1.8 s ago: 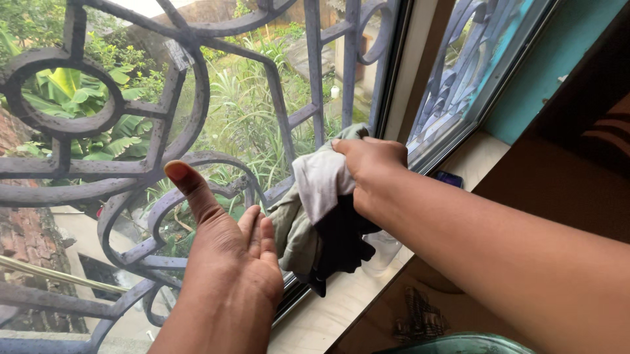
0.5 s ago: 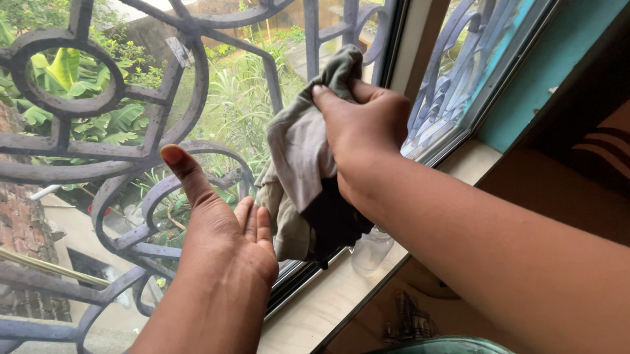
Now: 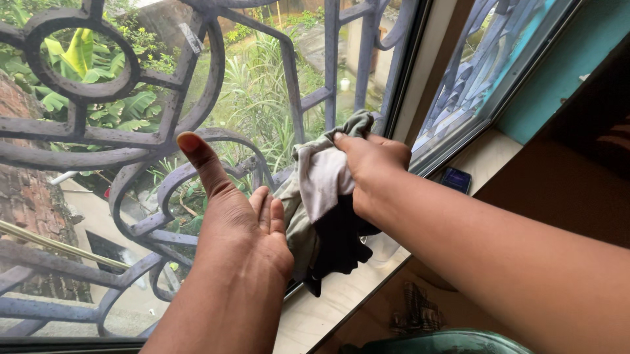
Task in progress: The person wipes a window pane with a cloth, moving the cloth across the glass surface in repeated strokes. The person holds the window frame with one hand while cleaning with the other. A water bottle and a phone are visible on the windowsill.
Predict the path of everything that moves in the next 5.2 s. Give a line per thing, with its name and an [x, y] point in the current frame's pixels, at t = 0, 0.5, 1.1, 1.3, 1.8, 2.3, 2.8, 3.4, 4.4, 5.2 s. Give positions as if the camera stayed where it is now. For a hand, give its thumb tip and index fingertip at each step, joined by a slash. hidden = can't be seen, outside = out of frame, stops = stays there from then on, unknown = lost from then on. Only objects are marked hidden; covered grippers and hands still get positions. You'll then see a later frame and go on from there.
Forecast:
green, grey and black cloth: [323, 202] [317, 178] [302, 113] [309, 123] [315, 164] [317, 191] [317, 191] [291, 117] [303, 195] [281, 181]
left hand: [182, 149]/[238, 205] [180, 146]/[241, 202] [170, 138]/[243, 202] [171, 141]/[227, 210] [181, 149]/[252, 205] [184, 152]/[298, 186] [182, 151]/[255, 208] [175, 142]/[251, 181] [172, 153]/[275, 186] [160, 146]/[272, 167]
right hand: [339, 133]/[338, 139] [335, 104]/[345, 106] outside outside [326, 70]/[330, 66] [331, 120]/[332, 123] [333, 113]/[336, 124] outside [306, 122]/[326, 121] [254, 82]/[280, 71]

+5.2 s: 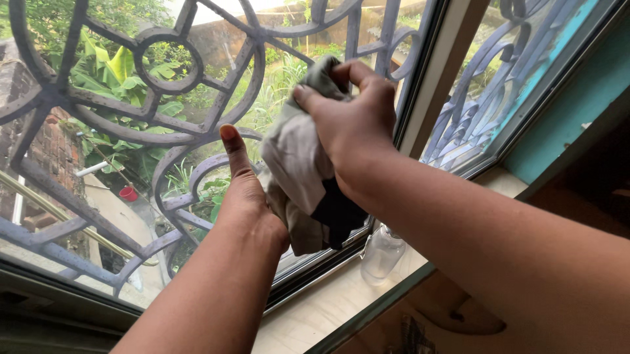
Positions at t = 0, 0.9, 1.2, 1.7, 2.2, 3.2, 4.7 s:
green, grey and black cloth: [305, 167] [281, 167] [289, 186] [305, 218] [290, 175] [279, 193] [235, 138]
left hand: [219, 128]/[295, 163] [210, 129]/[292, 126] [213, 131]/[294, 127] [213, 131]/[285, 166] [214, 125]/[295, 159] [161, 162]/[155, 192] [159, 159]/[134, 192]
right hand: [297, 89]/[316, 83] [262, 87]/[285, 75] [268, 126]/[292, 112] [286, 160]/[301, 151] [264, 96]/[289, 81] [233, 116]/[255, 96] [166, 24]/[200, 4]

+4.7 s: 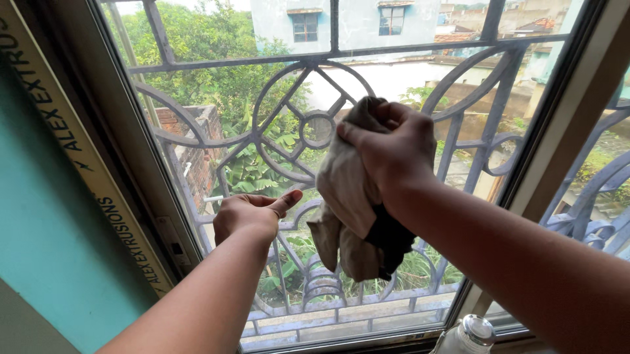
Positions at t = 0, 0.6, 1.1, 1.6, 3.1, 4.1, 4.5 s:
green, grey and black cloth: [354, 197] [341, 245] [367, 263] [436, 229] [326, 235] [464, 200] [455, 185]
left hand: [301, 196]/[277, 212] [295, 197]/[273, 214] [304, 223]/[302, 212] [304, 220]/[298, 201] [264, 201]/[265, 172] [275, 188]/[260, 176] [286, 194]/[262, 173]
right hand: [341, 127]/[361, 118] [319, 184]/[332, 174] [333, 213]/[339, 194] [426, 168]/[441, 148] [296, 179]/[300, 160] [491, 136]/[520, 129] [479, 119]/[510, 110]

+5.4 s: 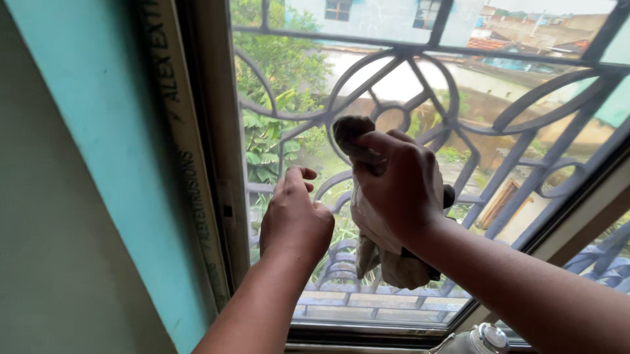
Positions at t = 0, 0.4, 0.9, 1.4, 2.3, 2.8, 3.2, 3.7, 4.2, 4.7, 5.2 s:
green, grey and black cloth: [382, 224] [384, 264] [435, 228] [523, 236] [486, 237] [415, 244] [384, 286] [429, 270] [497, 263] [505, 274] [480, 283]
left hand: [312, 206]/[307, 177] [312, 241]/[300, 199] [365, 234]/[347, 186] [416, 207]/[398, 163] [390, 189]/[388, 168] [355, 195]/[352, 179] [342, 225]/[331, 197] [366, 231]/[350, 199] [397, 235]/[383, 202] [401, 236]/[388, 198] [386, 238]/[379, 200]
right hand: [358, 163]/[359, 142] [340, 212]/[332, 200] [422, 175]/[424, 154] [555, 173]/[578, 166] [518, 187]/[541, 178] [408, 183]/[421, 167] [357, 227]/[359, 210] [423, 211]/[434, 191] [512, 210]/[520, 192] [550, 241]/[564, 235] [521, 246]/[534, 246]

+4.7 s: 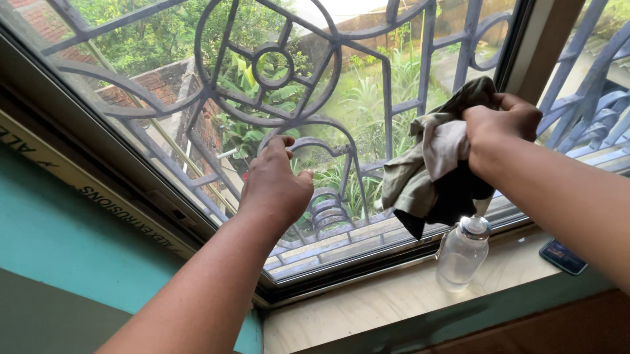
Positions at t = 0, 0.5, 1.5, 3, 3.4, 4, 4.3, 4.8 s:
green, grey and black cloth: [441, 162] [428, 179] [325, 214] [406, 101] [341, 106] [383, 83] [429, 83] [432, 82]
left hand: [309, 173]/[288, 142] [290, 182]/[275, 148] [272, 206]/[248, 180] [277, 146]/[242, 117] [286, 131]/[261, 96] [294, 95]/[278, 59] [284, 89]/[265, 51] [247, 110]/[223, 74]
right hand: [471, 113]/[484, 102] [454, 129]/[468, 122] [307, 170]/[315, 155] [412, 20]/outside [313, 28]/outside outside outside outside

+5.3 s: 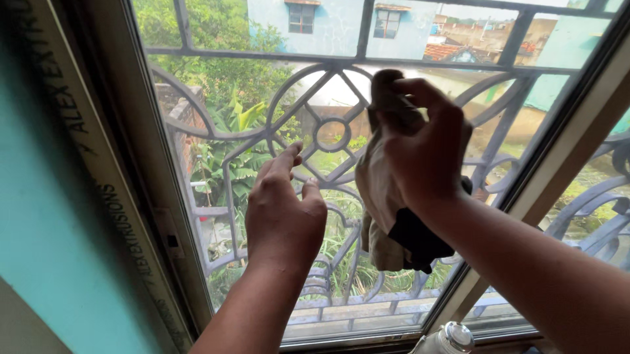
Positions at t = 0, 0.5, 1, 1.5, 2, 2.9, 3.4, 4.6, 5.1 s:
green, grey and black cloth: [392, 192] [392, 215] [462, 182] [453, 175] [457, 164] [320, 241] [324, 247] [457, 226] [436, 229]
left hand: [305, 184]/[295, 147] [344, 184]/[327, 140] [383, 176]/[360, 133] [380, 183]/[351, 132] [363, 164]/[339, 118] [266, 204]/[238, 159] [273, 222]/[244, 175] [315, 177]/[310, 170] [292, 170]/[280, 180]
right hand: [383, 113]/[393, 86] [366, 144]/[364, 120] [495, 102]/[513, 89] [532, 109]/[548, 117] [493, 74]/[518, 72] [277, 163]/[273, 137] [283, 180]/[278, 156] [506, 170]/[523, 171] [478, 168]/[496, 169]

